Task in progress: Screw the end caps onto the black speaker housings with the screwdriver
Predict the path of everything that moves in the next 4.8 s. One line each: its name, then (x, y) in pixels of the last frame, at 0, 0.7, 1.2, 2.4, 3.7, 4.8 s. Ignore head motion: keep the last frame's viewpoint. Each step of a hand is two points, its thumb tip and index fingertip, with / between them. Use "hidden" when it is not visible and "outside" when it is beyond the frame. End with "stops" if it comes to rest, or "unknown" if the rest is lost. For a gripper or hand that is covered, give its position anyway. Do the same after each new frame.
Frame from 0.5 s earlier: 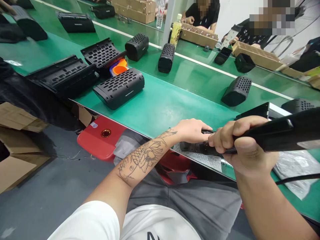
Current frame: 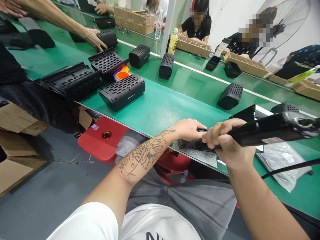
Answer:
black electric screwdriver: (260, 131) (316, 134) outside (290, 143) (285, 142) (276, 128)
black perforated speaker housing: (198, 142) (212, 150) (203, 139) stops
left hand: (205, 137)/(204, 137) (203, 161)/(236, 160) (207, 153)/(211, 128) (205, 153)/(212, 128) (213, 131)/(201, 132) (212, 131)/(202, 132)
right hand: (215, 138)/(219, 139) (300, 121)/(299, 129) outside (284, 144)/(279, 141) outside/(283, 133) (250, 132)/(244, 133)

